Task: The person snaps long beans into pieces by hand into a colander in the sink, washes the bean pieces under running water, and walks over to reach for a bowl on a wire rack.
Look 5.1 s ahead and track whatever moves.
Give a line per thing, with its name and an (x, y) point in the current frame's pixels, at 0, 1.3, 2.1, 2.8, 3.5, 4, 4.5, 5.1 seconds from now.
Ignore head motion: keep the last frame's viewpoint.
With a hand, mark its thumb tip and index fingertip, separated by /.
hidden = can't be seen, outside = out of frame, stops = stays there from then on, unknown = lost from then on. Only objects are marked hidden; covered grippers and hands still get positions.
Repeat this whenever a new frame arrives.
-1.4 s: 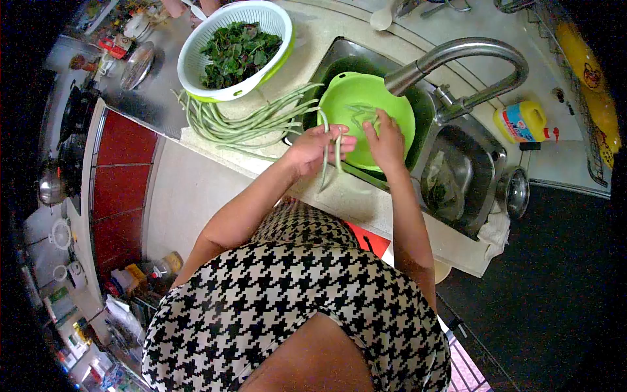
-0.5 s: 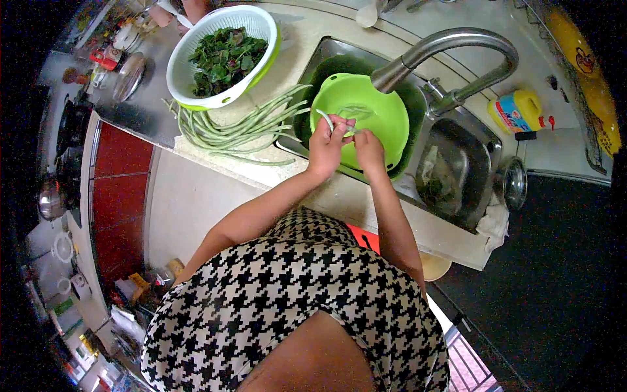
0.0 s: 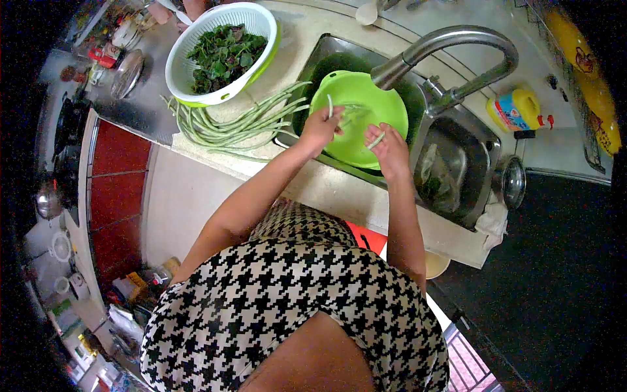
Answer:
long green bean: (331, 110) (343, 158) (345, 144) (316, 171) (347, 169) (341, 148) (318, 162) (316, 154)
left hand: (341, 115)/(343, 112) (351, 127)/(354, 130) (348, 155)/(353, 150) (340, 152)/(342, 155) (359, 143)/(362, 147) (334, 152)/(336, 150) (337, 158)/(333, 163) (310, 121)/(315, 122)
right hand: (389, 126)/(381, 125) (433, 180)/(435, 174) (368, 131)/(365, 126) (434, 180)/(435, 172) (372, 163)/(375, 160) (440, 184)/(447, 177) (346, 162)/(342, 155) (350, 130)/(353, 123)

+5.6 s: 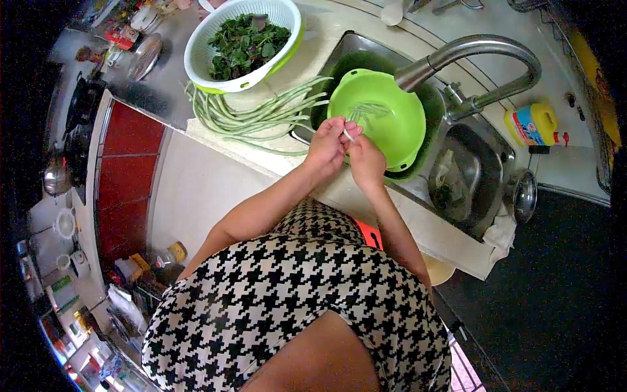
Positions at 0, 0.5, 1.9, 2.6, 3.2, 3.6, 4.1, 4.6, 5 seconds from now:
long green bean: (348, 135) (388, 136) hidden hidden hidden hidden hidden hidden hidden
long green bean: (268, 150) (268, 150) (301, 178) (339, 128) (389, 157) (369, 151) (380, 145) (358, 131) hidden
left hand: (341, 120)/(346, 122) (359, 113)/(355, 104) (324, 145)/(325, 152) (332, 106)/(336, 108) (369, 125)/(365, 118) (373, 146)/(370, 150) (371, 140)/(376, 151) (312, 138)/(316, 127) (303, 144)/(308, 131)
right hand: (353, 144)/(355, 141) (410, 128)/(401, 123) (330, 148)/(334, 147) (338, 138)/(343, 136) (407, 133)/(396, 135) (379, 139)/(373, 141) (387, 138)/(385, 137) (348, 138)/(354, 127) (316, 140)/(321, 142)

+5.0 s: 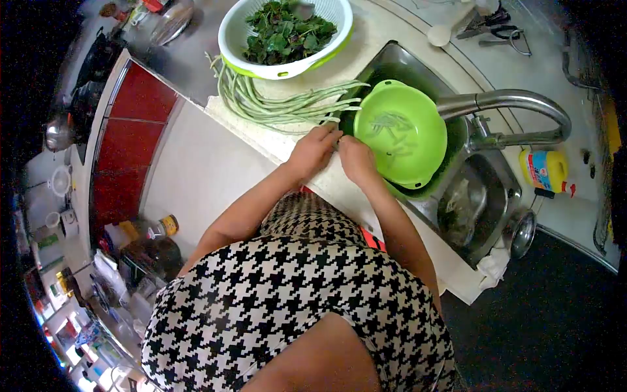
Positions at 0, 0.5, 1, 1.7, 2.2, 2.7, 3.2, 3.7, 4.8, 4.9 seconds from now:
small bunch of long green beans: (279, 124) (275, 128) (276, 128) (279, 133) (292, 137) (288, 136) (291, 142) (284, 143) (280, 149) (279, 148)
left hand: (331, 147)/(338, 135) (329, 151)/(329, 146) (320, 144)/(321, 134) (321, 157)/(327, 147) (344, 155)/(344, 141) (334, 152)/(339, 146) (348, 157)/(350, 127) (339, 158)/(340, 150) (339, 155)/(334, 149) (339, 152)/(336, 142)
right hand: (343, 145)/(346, 147) (341, 142)/(339, 144) (349, 131)/(348, 126) (337, 154)/(341, 154) (475, 201)/(468, 203) (476, 206)/(472, 202) (348, 150)/(352, 141) (367, 150)/(369, 142) (388, 144)/(392, 135) (405, 135)/(418, 124)

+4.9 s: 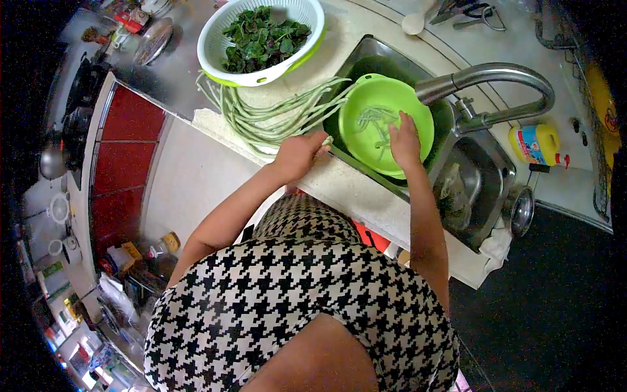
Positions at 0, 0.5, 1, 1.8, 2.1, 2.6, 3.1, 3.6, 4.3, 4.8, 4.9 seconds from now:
small bunch of long green beans: (265, 152) (272, 140) (255, 144) (255, 140) (254, 138) (257, 140) (250, 137) (245, 136) (227, 127) (106, 160) (111, 167)
left hand: (325, 149)/(321, 139) (318, 146)/(314, 139) (313, 147)/(313, 141) (305, 135)/(303, 133) (296, 147)/(288, 100) (295, 155)/(288, 147) (288, 151)/(289, 144) (284, 146)/(277, 141) (251, 148)/(253, 140) (75, 137)/(80, 131) (75, 149)/(79, 138)
right hand: (392, 123)/(404, 111) (335, 138)/(336, 132) (323, 147)/(315, 129) (341, 123)/(341, 123) (309, 138)/(315, 122) (318, 142)/(320, 138) (298, 148)/(301, 146) (343, 118)/(350, 117) (318, 112)/(322, 117) (307, 109)/(307, 110) (290, 109)/(294, 107)

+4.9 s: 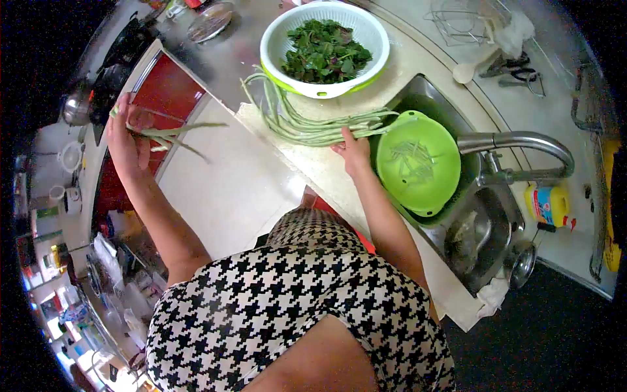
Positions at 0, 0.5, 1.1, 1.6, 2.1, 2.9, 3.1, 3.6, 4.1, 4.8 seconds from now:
small bunch of long green beans: (159, 135) (209, 192) (218, 262) (196, 273) (170, 254) (202, 270) (200, 264) (202, 254) (190, 248) (219, 243)
left hand: (124, 104)/(130, 93) (192, 148)/(206, 130) (192, 239)/(188, 213) (154, 258)/(163, 237) (173, 260)/(174, 250) (197, 256)/(205, 251) (199, 252)/(206, 250) (197, 244)/(203, 241) (169, 227)/(175, 223) (193, 214)/(202, 210)
right hand: (343, 129)/(346, 128) (330, 149)/(332, 153) (202, 248)/(187, 230) (178, 258)/(172, 251) (159, 241)/(158, 238) (197, 255)/(186, 255) (199, 253)/(194, 250) (200, 246)/(200, 241) (183, 194)/(187, 204) (352, 146)/(352, 139)

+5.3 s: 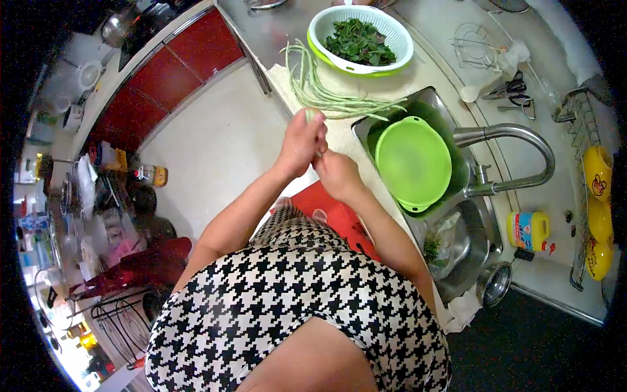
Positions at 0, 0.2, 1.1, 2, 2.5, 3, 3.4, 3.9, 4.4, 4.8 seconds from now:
small bunch of long green beans: (315, 142) (368, 181) (384, 181) (357, 161) (362, 171) (379, 213) (412, 205) (406, 167) (390, 156) (394, 171)
left hand: (320, 115)/(322, 119) (373, 175)/(372, 163) (376, 189)/(377, 180) (353, 129)/(362, 137) (366, 151)/(368, 158) (391, 206)/(384, 202) (407, 173)/(406, 158) (407, 156)/(407, 160) (399, 159)/(394, 160) (396, 176)/(391, 175)
right hand: (313, 156)/(320, 162) (323, 188)/(325, 185) (410, 165)/(401, 166) (365, 167)/(366, 158) (360, 182)/(366, 177) (356, 212)/(361, 212) (439, 193)/(429, 190) (412, 169)/(420, 167) (398, 169)/(402, 166) (399, 188)/(399, 185)

